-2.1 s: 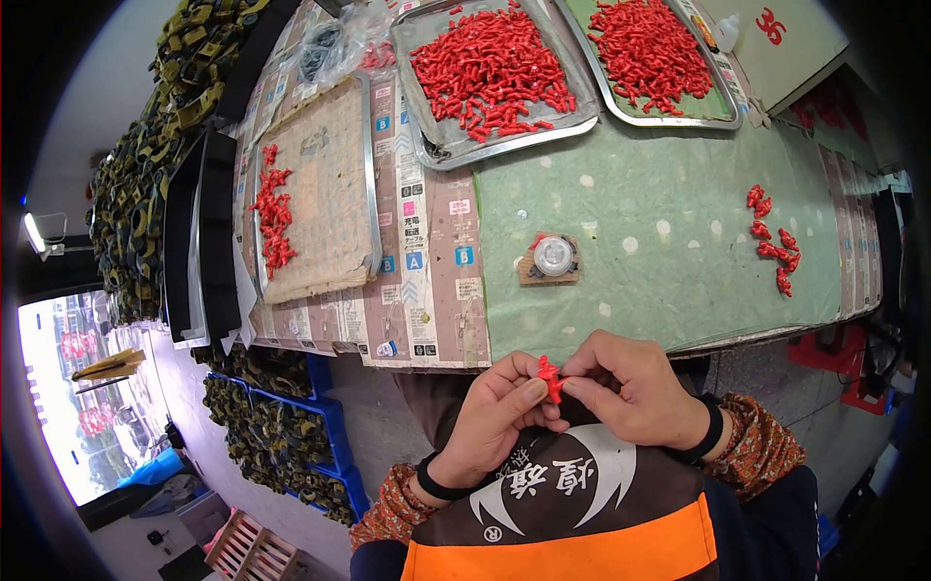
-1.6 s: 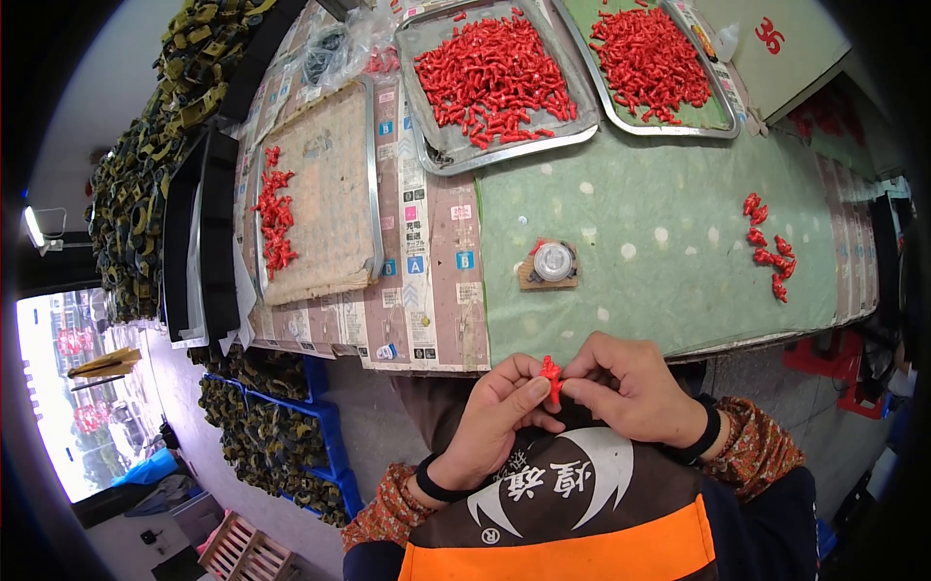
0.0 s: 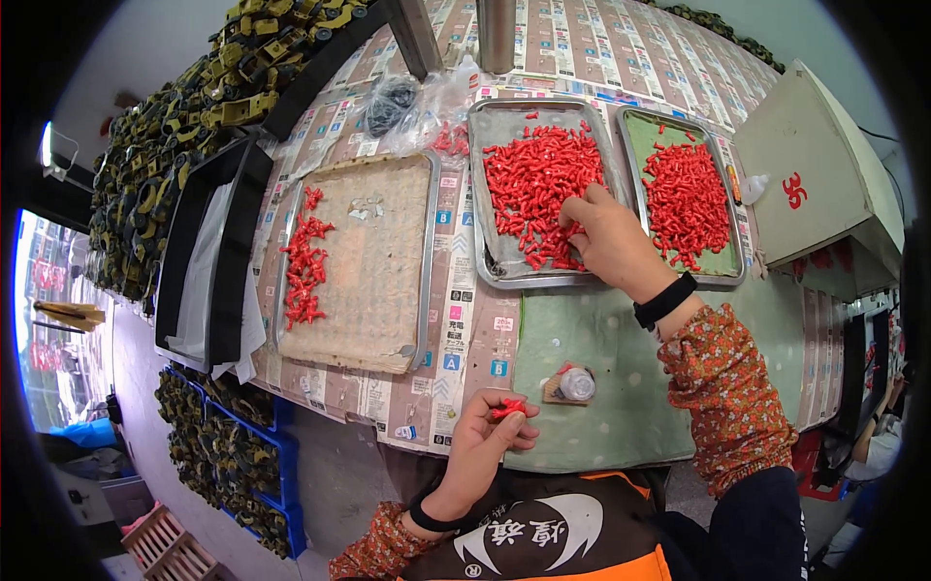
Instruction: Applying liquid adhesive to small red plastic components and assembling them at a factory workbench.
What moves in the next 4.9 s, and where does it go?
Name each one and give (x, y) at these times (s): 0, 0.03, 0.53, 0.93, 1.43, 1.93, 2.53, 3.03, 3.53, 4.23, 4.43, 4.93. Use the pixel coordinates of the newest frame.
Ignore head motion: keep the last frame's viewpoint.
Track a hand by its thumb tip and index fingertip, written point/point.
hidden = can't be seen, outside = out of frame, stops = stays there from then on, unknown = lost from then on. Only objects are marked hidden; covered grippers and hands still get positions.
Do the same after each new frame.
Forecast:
red plastic figurine body: (511, 408) (511, 408) (511, 404) (507, 410) (520, 418) (526, 422) (528, 430) (553, 436) (545, 448) (534, 445) (539, 448) (537, 437)
handful of small red plastic parts: (573, 228) (573, 228) (613, 317) (622, 323) stops
small red plastic limb piece: hidden hidden hidden hidden hidden hidden hidden (606, 419) (574, 453) (568, 448) (571, 449) (604, 388)
left hand: (517, 414)/(517, 402) (517, 415)/(518, 402) (517, 410)/(519, 398) (511, 415)/(515, 399) (523, 423)/(528, 408) (531, 430)/(535, 415) (532, 438)/(537, 423) (560, 448)/(561, 424) (565, 457)/(559, 440) (558, 451)/(559, 441) (561, 453)/(559, 441) (542, 448)/(550, 422)
right hand: (579, 238)/(569, 222) (579, 238)/(570, 223) (612, 324)/(603, 312) (657, 319)/(653, 307) (630, 330)/(627, 321) (624, 325)/(626, 317) (620, 315)/(616, 304) (615, 421)/(606, 411) (582, 454)/(577, 445) (576, 455)/(580, 442) (582, 448)/(578, 445) (615, 387)/(615, 386)

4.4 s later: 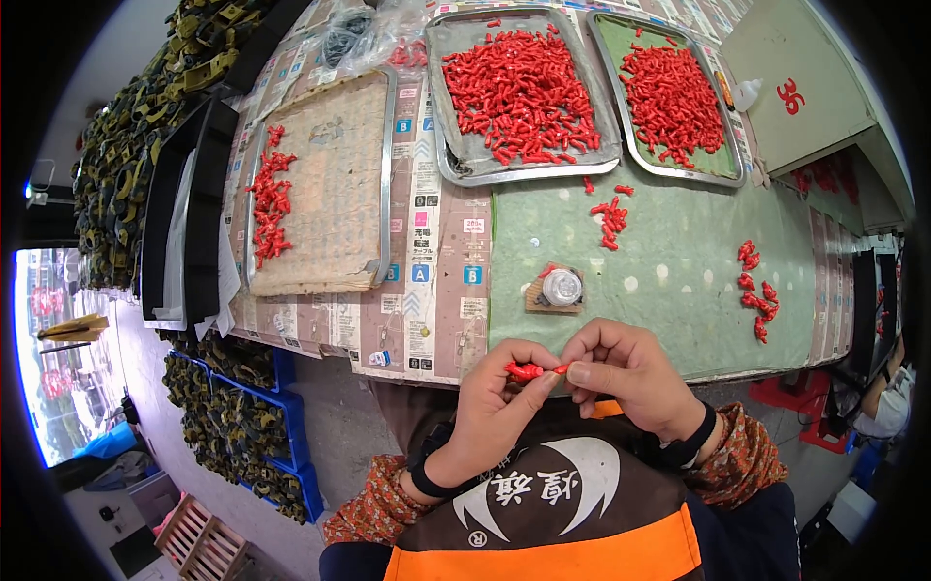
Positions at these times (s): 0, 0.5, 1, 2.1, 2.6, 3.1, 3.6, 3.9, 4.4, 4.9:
red plastic figurine body: (525, 372) (522, 360) (515, 359) (512, 363) (528, 362) (532, 360) (520, 350) (523, 357) (533, 364) (533, 369)
small red plastic limb piece: (561, 370) (593, 295) (590, 293) (589, 313) (592, 336) (590, 348) (555, 374) (549, 374) stops
left hand: (551, 377)/(548, 363) (529, 372)/(537, 341) (507, 367)/(518, 348) (510, 375)/(513, 350) (516, 371)/(527, 348) (520, 370)/(528, 351) (498, 361)/(521, 353) (502, 367)/(525, 357) (512, 373)/(531, 367) (514, 379)/(524, 368)
right hand: (573, 368)/(569, 367) (606, 292)/(606, 292) (601, 276)/(608, 289) (601, 318)/(605, 310) (608, 349)/(607, 339) (607, 354)/(606, 352) (574, 383)/(575, 370) (568, 383)/(569, 370) stops

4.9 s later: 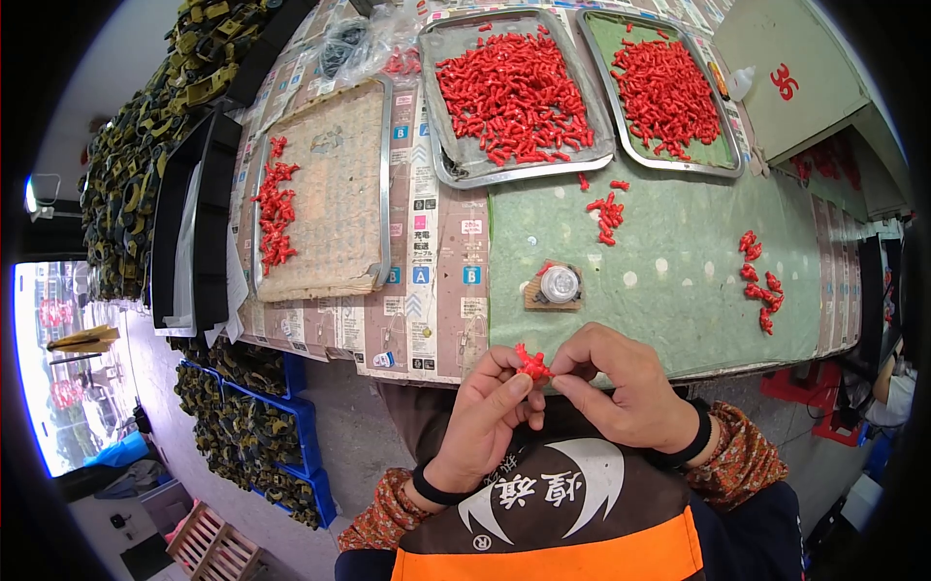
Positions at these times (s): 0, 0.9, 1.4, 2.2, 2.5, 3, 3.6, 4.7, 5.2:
red plastic figurine body: (532, 366) (532, 385) (536, 401) (534, 404) (538, 411) (546, 416) (549, 431) stops
small red plastic limb piece: (548, 375) (552, 391) (555, 409) (558, 404) (560, 400) (557, 398) (556, 417) hidden hidden
left hand: (515, 376)/(524, 365) (529, 399)/(533, 380) (533, 414)/(537, 394) (536, 417)/(538, 394) (541, 422)/(535, 397) (538, 417)/(542, 405) (541, 424)/(543, 419) stops
right hand: (565, 384)/(567, 368) (569, 406)/(570, 392) (574, 428)/(567, 412) (562, 419)/(567, 406) (563, 411)/(561, 394) (573, 400)/(566, 388) (573, 421)/(574, 415) unknown

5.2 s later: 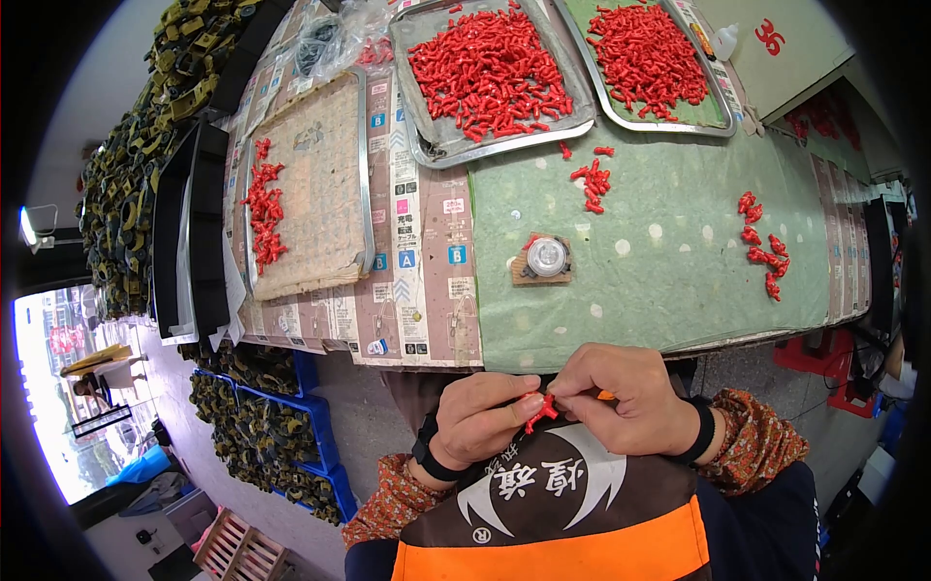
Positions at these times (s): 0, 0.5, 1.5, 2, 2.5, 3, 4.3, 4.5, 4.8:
red plastic figurine body: (543, 413) (521, 367) (532, 372) (534, 377) (535, 379) (535, 378) (550, 419) (555, 427) (565, 441)
small red plastic limb piece: hidden (548, 362) (552, 373) (552, 379) (552, 380) (553, 379) (561, 397) (565, 409) (572, 426)
left hand: (539, 402)/(537, 401) (530, 380)/(519, 358) (518, 375)/(539, 374) (519, 382)/(536, 373) (521, 381)/(538, 377) (522, 380)/(536, 381) (539, 419)/(536, 407) (543, 424)/(545, 425) (548, 435)/(553, 442)

